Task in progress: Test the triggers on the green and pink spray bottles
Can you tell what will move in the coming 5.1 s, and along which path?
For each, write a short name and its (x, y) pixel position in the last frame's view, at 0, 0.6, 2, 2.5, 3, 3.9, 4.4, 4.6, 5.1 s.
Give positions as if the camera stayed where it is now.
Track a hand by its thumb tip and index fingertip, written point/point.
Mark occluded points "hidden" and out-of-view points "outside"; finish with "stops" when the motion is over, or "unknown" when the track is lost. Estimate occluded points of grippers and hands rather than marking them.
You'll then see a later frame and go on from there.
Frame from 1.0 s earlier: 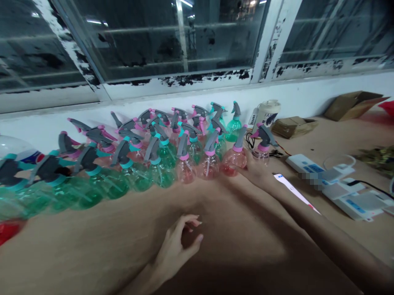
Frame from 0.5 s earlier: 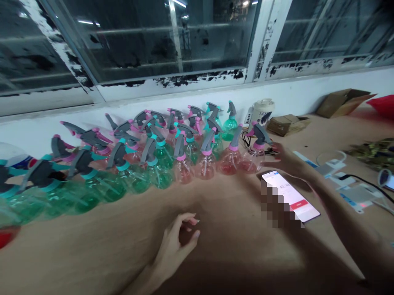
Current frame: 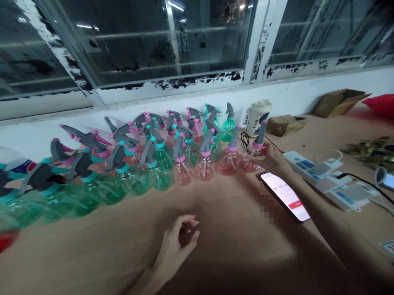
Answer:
green spray bottle: hidden hidden hidden hidden hidden outside (5, 243) (16, 250) (49, 274)
left hand: (194, 232)/(194, 221) (195, 231)/(195, 221) (194, 231)/(195, 222) (194, 230)/(195, 221) (188, 230)/(190, 222) outside unknown
right hand: (249, 158)/(260, 147) (273, 170)/(280, 160) (289, 205)/(292, 192) (267, 185)/(270, 173) (256, 190)/(258, 177) (132, 293)/(132, 254) outside/(153, 273) outside/(158, 276) (177, 277)/(169, 247)

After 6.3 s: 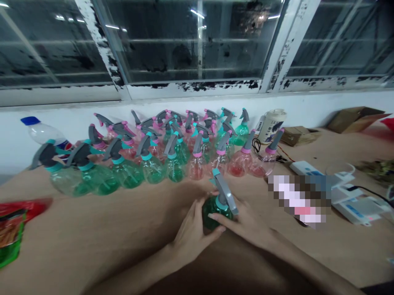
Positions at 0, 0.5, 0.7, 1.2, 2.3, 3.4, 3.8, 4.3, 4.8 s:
green spray bottle: (218, 208) (218, 210) (218, 209) (216, 208) (215, 201) (215, 201) (215, 201) (215, 199) (218, 198)
left hand: (220, 228)/(211, 196) (229, 235)/(211, 199) (228, 238)/(210, 200) (220, 237)/(207, 198) (189, 198)/(193, 199) (192, 205)/(194, 197) (193, 206)/(194, 193) stops
right hand: (215, 216)/(214, 199) (210, 201)/(214, 185) (209, 200)/(211, 184) (211, 194)/(209, 186) (209, 188)/(201, 182) (208, 186)/(206, 185) (207, 188)/(202, 181) (208, 189)/(202, 179) (211, 185)/(212, 188)

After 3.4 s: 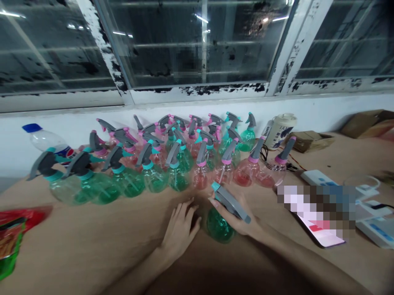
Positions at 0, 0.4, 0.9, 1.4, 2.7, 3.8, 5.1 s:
green spray bottle: (222, 219) (222, 219) (222, 216) (225, 216) (226, 213) (226, 206) (223, 219)
right hand: (214, 201)/(211, 200) (213, 204)/(207, 195) (214, 204)/(207, 192) (216, 199)/(218, 203) (217, 199)/(216, 195) (218, 194)/(215, 182) (215, 209)/(209, 191)

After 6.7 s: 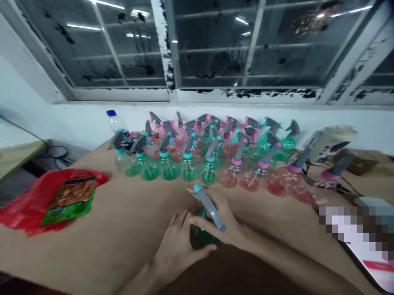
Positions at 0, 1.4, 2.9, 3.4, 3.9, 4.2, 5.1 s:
green spray bottle: (205, 225) hidden (134, 155) stops
green spray bottle: (125, 159) (125, 159) hidden (259, 213) (286, 218) (280, 210) (279, 209)
right hand: (190, 220)/(190, 192) (194, 240)/(194, 229) (263, 241)/(264, 226) (266, 222)/(274, 179) (273, 209)/(272, 197) (271, 200)/(277, 201) (265, 198)/(261, 189)

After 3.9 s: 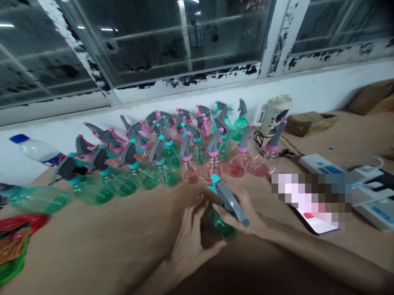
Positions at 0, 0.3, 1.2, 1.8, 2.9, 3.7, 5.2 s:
green spray bottle: (224, 216) (219, 208) stops
left hand: (222, 241)/(208, 205) (194, 213)/(189, 193) (179, 203)/(181, 198) (180, 204)/(181, 197) (182, 206)/(183, 195) stops
right hand: (218, 207)/(212, 196) (216, 197)/(218, 199) (210, 197)/(205, 189) (210, 195)/(208, 190) (212, 194)/(208, 192) (214, 192)/(216, 194) (211, 194)/(211, 193)

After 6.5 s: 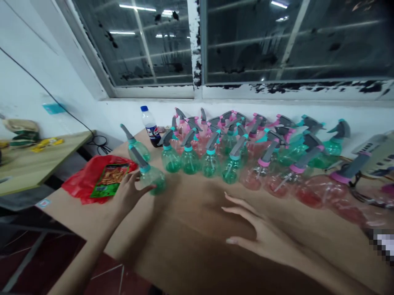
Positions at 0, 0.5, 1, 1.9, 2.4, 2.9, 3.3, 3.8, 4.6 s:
green spray bottle: (151, 176) (149, 157) (153, 150) stops
green spray bottle: (170, 157) (170, 157) (170, 157) (178, 185) (280, 214) (328, 246) (321, 235) (305, 216) (299, 216)
left hand: (155, 183)/(144, 175) (151, 164)/(144, 153) (151, 163)/(140, 154) (171, 192)/(178, 189) (286, 235)/(266, 224) (294, 254)/(276, 237) (272, 230)/(269, 227) (262, 224)/(267, 220) (261, 224)/(261, 205)
right hand: (233, 242)/(225, 214) (256, 221)/(250, 216) (261, 222)/(254, 221) (271, 235)/(264, 216) (270, 222)/(287, 185) (316, 224)/(327, 223) (315, 211)/(316, 211) (296, 193)/(299, 197) (294, 199)/(295, 191)

